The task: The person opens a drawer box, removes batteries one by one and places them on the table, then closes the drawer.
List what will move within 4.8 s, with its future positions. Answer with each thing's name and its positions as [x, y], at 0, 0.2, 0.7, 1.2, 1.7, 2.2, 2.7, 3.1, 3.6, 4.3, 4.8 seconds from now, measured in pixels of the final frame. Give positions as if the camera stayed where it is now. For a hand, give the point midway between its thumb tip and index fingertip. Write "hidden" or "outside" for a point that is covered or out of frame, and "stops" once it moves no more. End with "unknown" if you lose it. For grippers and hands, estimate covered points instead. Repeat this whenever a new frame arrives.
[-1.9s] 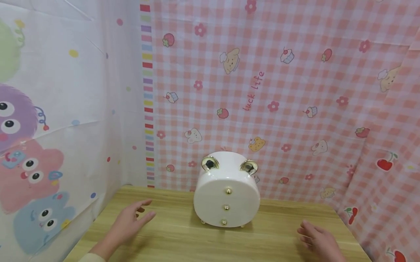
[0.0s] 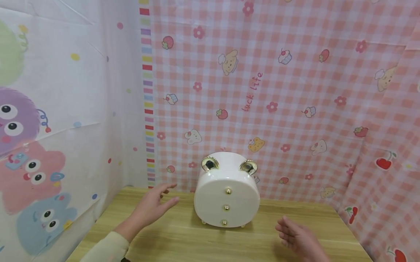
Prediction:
left hand: [179, 188] [181, 186] [186, 179] [194, 170] [198, 165] [204, 163] [210, 160] [213, 160] stops
right hand: [274, 215] [273, 215] [271, 214] [266, 213] [264, 213] [260, 212] [255, 211] [249, 210] [235, 204] [226, 193] [224, 190]

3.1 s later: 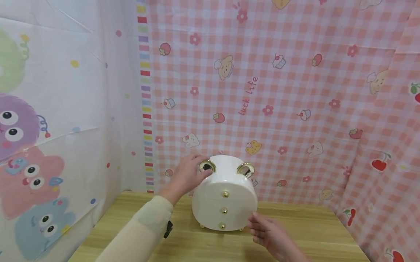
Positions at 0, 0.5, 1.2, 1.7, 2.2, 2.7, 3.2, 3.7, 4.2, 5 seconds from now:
right hand: [247, 212] [233, 207] [223, 196] [221, 193] [221, 191] [221, 192] [221, 194] [221, 196] [221, 198] [220, 200]

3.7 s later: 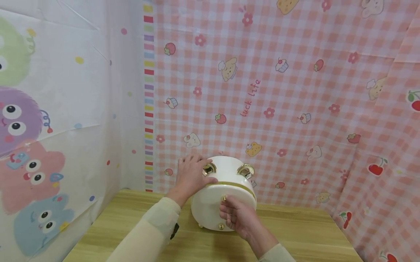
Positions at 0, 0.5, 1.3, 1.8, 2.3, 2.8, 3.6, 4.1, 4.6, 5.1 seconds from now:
white top drawer with gold knob: [224, 196] [224, 197] [224, 199] [224, 201] [224, 202] [224, 203] [224, 206] [224, 208] stops
right hand: [221, 196] [221, 198] [221, 200] [221, 203] [221, 205] [220, 207] [220, 213] [220, 215] [221, 218] [222, 219]

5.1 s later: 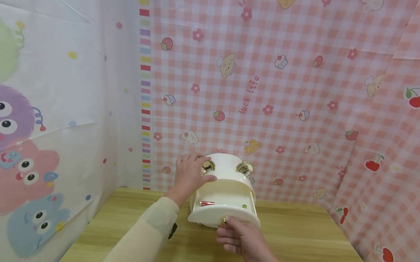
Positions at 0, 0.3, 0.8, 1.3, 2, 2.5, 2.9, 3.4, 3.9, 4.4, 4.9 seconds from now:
right hand: [221, 217] [221, 218] [221, 218] [227, 220] [228, 185] [215, 194] [212, 198] [206, 201] [205, 199] [203, 193] [206, 197]

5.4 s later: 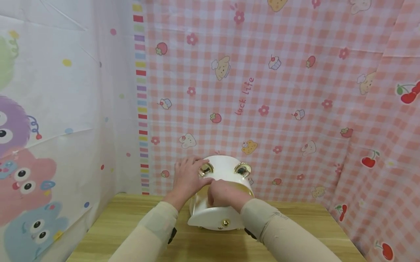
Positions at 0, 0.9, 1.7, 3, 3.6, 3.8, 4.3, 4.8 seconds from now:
red battery: [212, 201] [222, 201] [221, 198] [230, 194] [235, 193] [238, 192] [246, 188] [257, 184]
right hand: [211, 202] [222, 204] [218, 198] [226, 195] [230, 193] [232, 192] [240, 185] [250, 181]

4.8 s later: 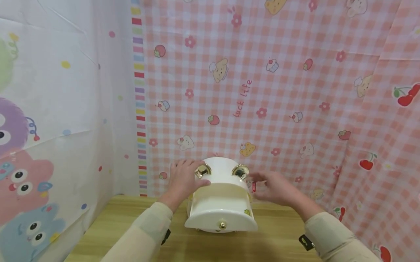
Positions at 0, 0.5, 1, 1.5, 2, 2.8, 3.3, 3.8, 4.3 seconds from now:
red battery: [254, 186] [260, 190] [265, 197] [269, 204] [271, 212] [272, 225] [273, 234] [273, 239] [272, 241]
right hand: [247, 183] [254, 187] [259, 195] [262, 202] [264, 210] [266, 223] [267, 229] [266, 233] [264, 237]

